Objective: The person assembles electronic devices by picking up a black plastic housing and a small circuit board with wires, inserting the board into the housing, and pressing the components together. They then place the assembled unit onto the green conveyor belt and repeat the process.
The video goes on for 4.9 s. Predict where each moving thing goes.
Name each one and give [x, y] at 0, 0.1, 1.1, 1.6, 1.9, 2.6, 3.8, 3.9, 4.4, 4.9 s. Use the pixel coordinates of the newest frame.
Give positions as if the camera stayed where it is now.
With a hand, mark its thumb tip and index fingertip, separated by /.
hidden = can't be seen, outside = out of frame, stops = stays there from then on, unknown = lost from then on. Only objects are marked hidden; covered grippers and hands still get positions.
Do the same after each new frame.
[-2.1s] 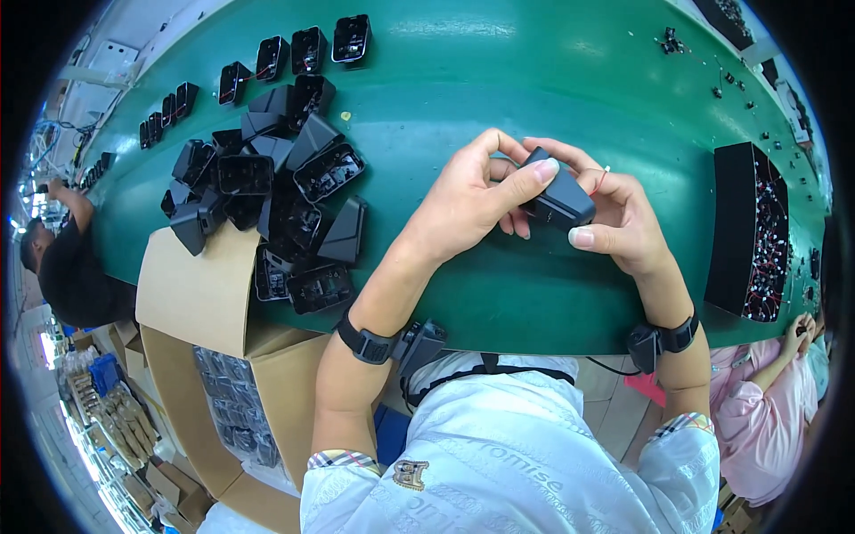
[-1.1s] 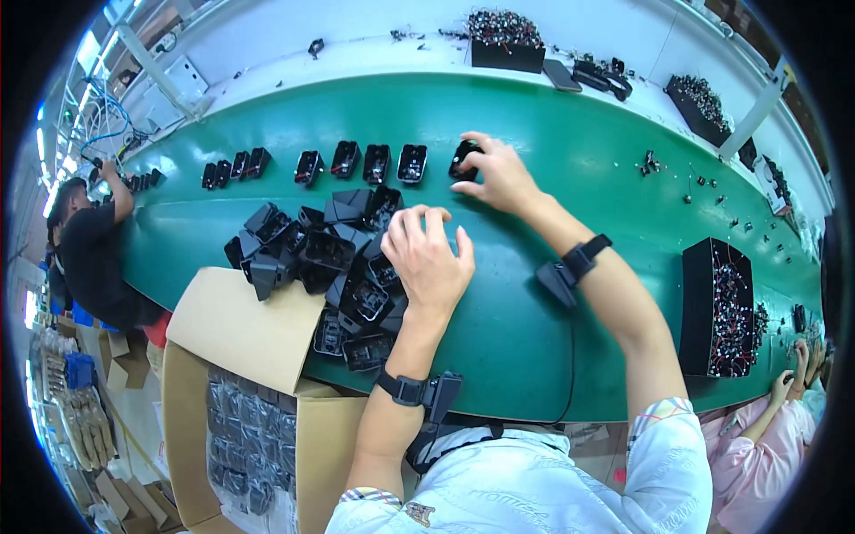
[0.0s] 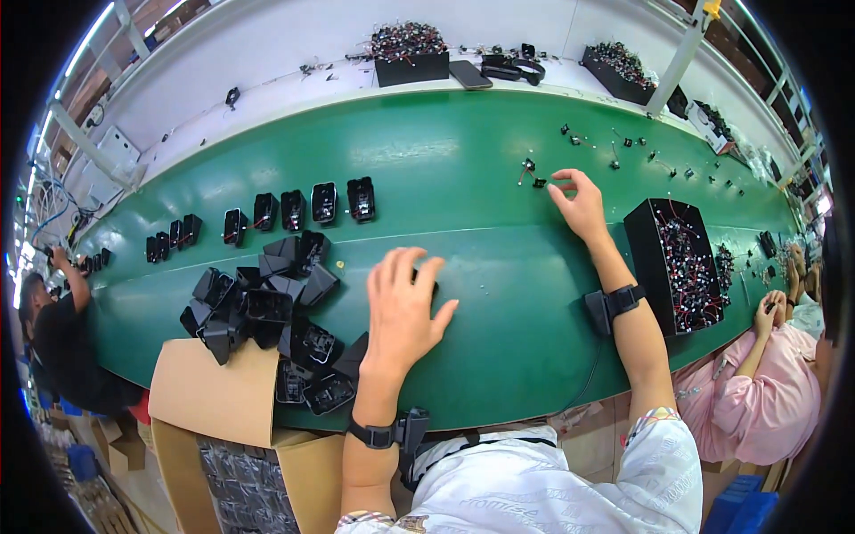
black plastic housing: [425, 284] [417, 286] [463, 291] [464, 295] [466, 299] [469, 298] [471, 314] [473, 303] stops
small wired circuit board: [540, 183] [540, 182] [499, 277] [494, 283] [483, 310] [479, 309] hidden hidden hidden hidden
left hand: [451, 313]/[437, 270] [439, 313]/[414, 264] [483, 320]/[466, 254] [484, 322]/[471, 257] [488, 329]/[470, 257] [491, 325]/[476, 257] [515, 335]/[479, 273] [504, 322]/[476, 270] [486, 315]/[484, 277] [493, 312]/[476, 273]
right hand: [541, 189]/[545, 180] [538, 187]/[547, 178] [507, 280]/[503, 267] [505, 289]/[500, 280] [496, 314]/[489, 309] [494, 317]/[483, 301] [509, 289]/[495, 304] [516, 266]/[485, 278] [513, 280]/[484, 285] [506, 283]/[489, 278]

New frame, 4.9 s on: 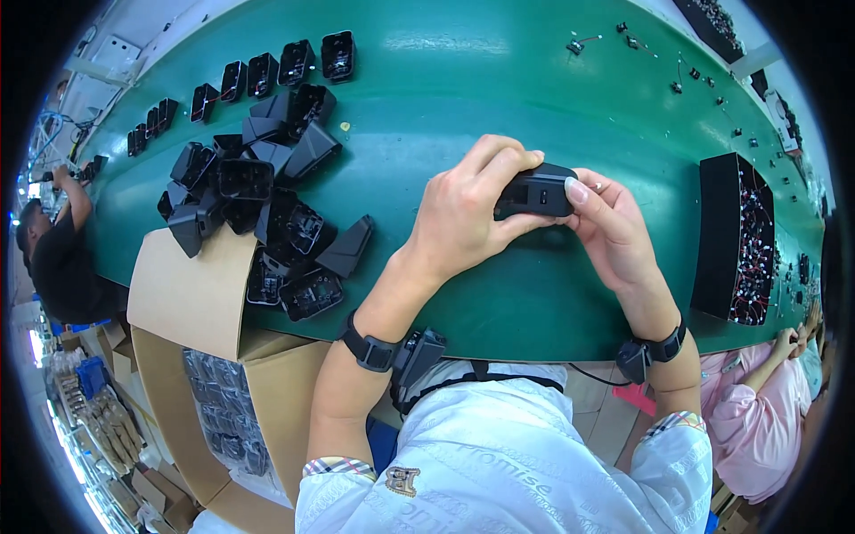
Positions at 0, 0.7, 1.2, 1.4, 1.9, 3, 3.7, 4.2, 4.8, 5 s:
black plastic housing: [538, 192] [533, 190] [381, 39] [373, 41] [354, 39] stops
black plastic housing: [346, 247] [346, 247] [346, 247] [346, 247] [346, 247] [472, 186] [516, 191] [515, 194] [524, 194] [523, 194]
small wired circuit board: [574, 47] [574, 47] [574, 47] [574, 47] [563, 40] [519, 175] [526, 208] stops
left hand: [544, 218]/[535, 161] [552, 221]/[546, 159] [465, 138]/[444, 101] [476, 145]/[462, 114] [446, 145]/[431, 115] [475, 229]/[461, 189] [517, 234]/[512, 137] [514, 239]/[513, 143] [525, 242]/[513, 135] [521, 238]/[513, 134]
right hand: [572, 185]/[547, 172] [580, 194]/[559, 154] [424, 70]/[410, 35] [407, 73]/[381, 42] [548, 33]/[554, 27] [530, 176]/[531, 168] [539, 213]/[542, 208] [542, 216]/[544, 208] [541, 215]/[543, 209] [538, 216]/[537, 207]

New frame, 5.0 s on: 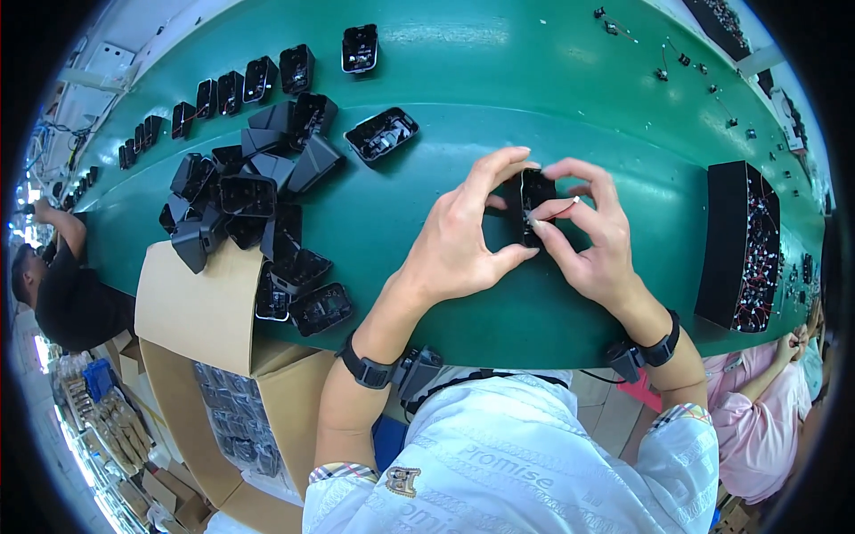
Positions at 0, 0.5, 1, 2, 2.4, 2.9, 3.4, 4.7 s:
black plastic housing: [534, 207] [541, 213] [534, 205] [577, 229] [426, 18] [343, 51] stops
black plastic housing: [382, 135] [382, 135] [382, 135] [382, 135] [382, 135] [405, 166] [464, 184] hidden
small wired circuit board: [611, 28] [611, 28] [611, 28] [611, 28] [611, 28] [611, 28] [596, 16] [513, 236]
left hand: [531, 248]/[523, 143] [529, 247]/[536, 152] [541, 240]/[513, 144] [529, 219]/[512, 143] [407, 144]/[379, 104] [426, 160]/[400, 126] [480, 188]/[452, 126] [507, 237]/[503, 163]
right hand: [548, 226]/[547, 217] [551, 230]/[549, 214] [549, 249]/[541, 203] [575, 236]/[563, 211] [437, 66]/[432, 42] [468, 45]/[457, 12] [576, 18]/[593, 13] [545, 235]/[551, 189]

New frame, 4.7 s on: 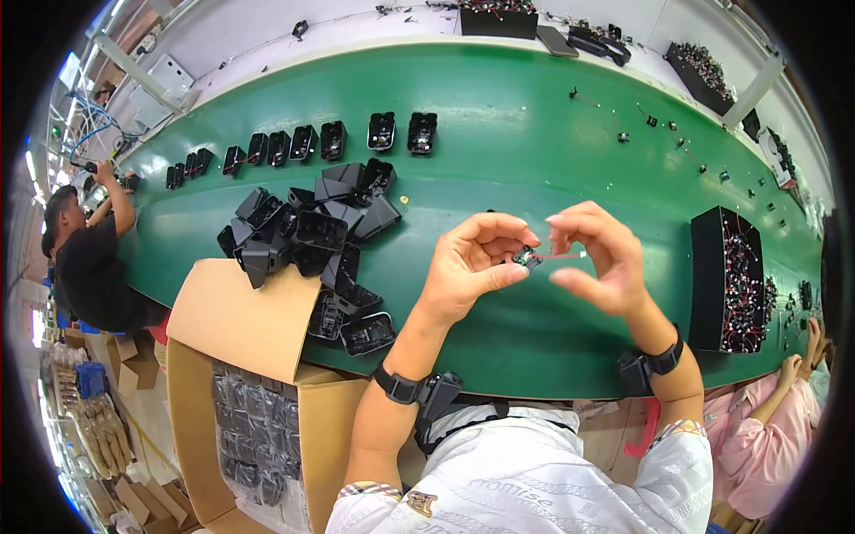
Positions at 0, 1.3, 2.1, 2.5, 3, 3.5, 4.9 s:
black plastic housing: hidden [534, 248] [548, 280] [544, 271] [529, 258] [542, 255] [425, 127]
black plastic housing: [367, 334] [367, 334] [367, 334] [367, 334] [367, 334] [367, 334] [485, 298]
small wired circuit board: [528, 256] [546, 265] [550, 301] [536, 302] [510, 276] hidden hidden
small wired circuit board: [623, 136] [623, 136] [623, 136] [623, 136] [623, 136] [623, 136] [603, 130]
left hand: [523, 273]/[521, 221] [513, 271]/[520, 218] [504, 305]/[535, 244] [505, 291]/[534, 237] [488, 259]/[515, 222] [497, 244]/[517, 216] [484, 318]/[493, 298]
right hand: [549, 269]/[552, 235] [551, 268]/[554, 258] [557, 309]/[560, 296] [548, 312]/[548, 299] [536, 321]/[524, 284] [522, 311]/[525, 272] [588, 130]/[593, 124]

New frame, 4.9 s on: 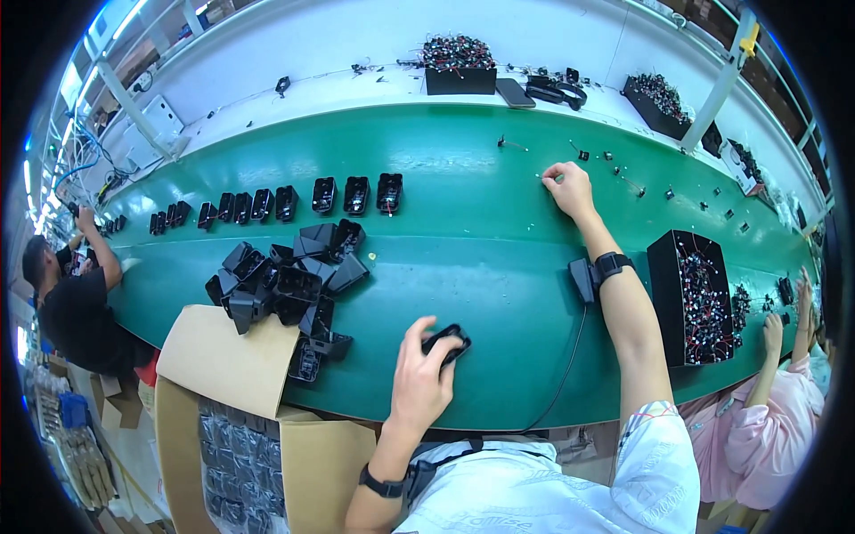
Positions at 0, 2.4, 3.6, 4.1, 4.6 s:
black plastic housing: [446, 343] [479, 268] [483, 269] [482, 261] [427, 214]
small wired circuit board: [557, 178] [485, 277] hidden hidden hidden
left hand: [448, 362]/[454, 342] [454, 262]/[479, 245] [469, 255]/[487, 255] [475, 241]/[471, 280] [431, 228]/[409, 207]
right hand: [543, 179]/[547, 173] [499, 283]/[499, 274] [504, 308]/[498, 277] [521, 268]/[495, 253] [469, 204]/[444, 201]

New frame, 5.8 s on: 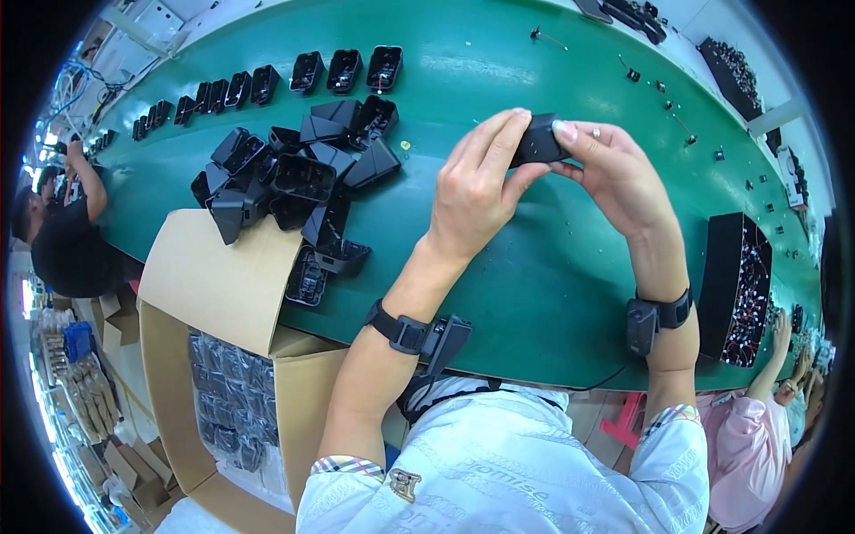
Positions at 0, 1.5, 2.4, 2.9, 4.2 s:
black plastic housing: [538, 139] [403, 65] stops
black plastic housing: hidden hidden [512, 177] [549, 184] [544, 218]
small wired circuit board: [534, 35] [524, 48] [571, 130] [565, 212] [570, 240]
left hand: [544, 169]/[526, 113] [461, 186]/[470, 153] [522, 206]/[515, 135] [564, 230]/[555, 137] [477, 165]/[565, 210]
right hand: [568, 128]/[537, 132] [533, 55]/[523, 43] [576, 133]/[577, 124] [578, 208]/[578, 199] [574, 249]/[582, 239]

